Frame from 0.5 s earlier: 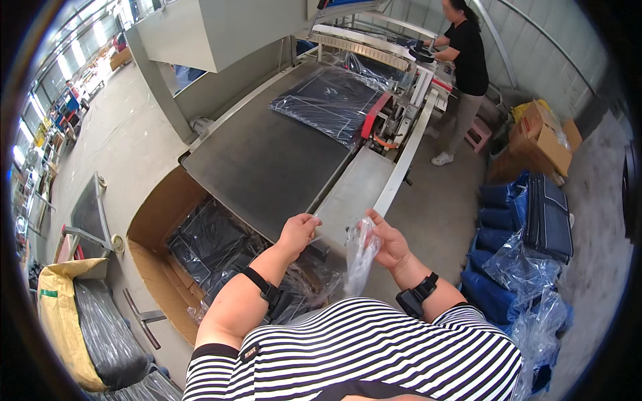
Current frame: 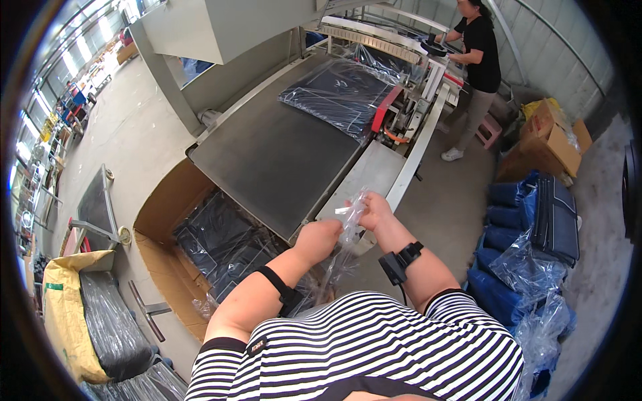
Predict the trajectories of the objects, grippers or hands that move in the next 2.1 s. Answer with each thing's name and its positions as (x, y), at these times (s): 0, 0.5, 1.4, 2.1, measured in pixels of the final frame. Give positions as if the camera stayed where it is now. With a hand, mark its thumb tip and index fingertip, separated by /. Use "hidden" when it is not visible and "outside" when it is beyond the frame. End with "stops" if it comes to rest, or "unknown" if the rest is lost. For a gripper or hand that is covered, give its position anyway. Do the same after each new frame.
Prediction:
clear plastic film strip: (347, 233) (349, 221) (358, 225) (344, 264)
left hand: (340, 229)/(335, 230) (341, 240)/(340, 238) (273, 289)/(269, 277) (266, 294)/(264, 284)
right hand: (362, 189)/(355, 191) (376, 161)/(372, 162) (366, 169)/(363, 167) (336, 229)/(333, 228)

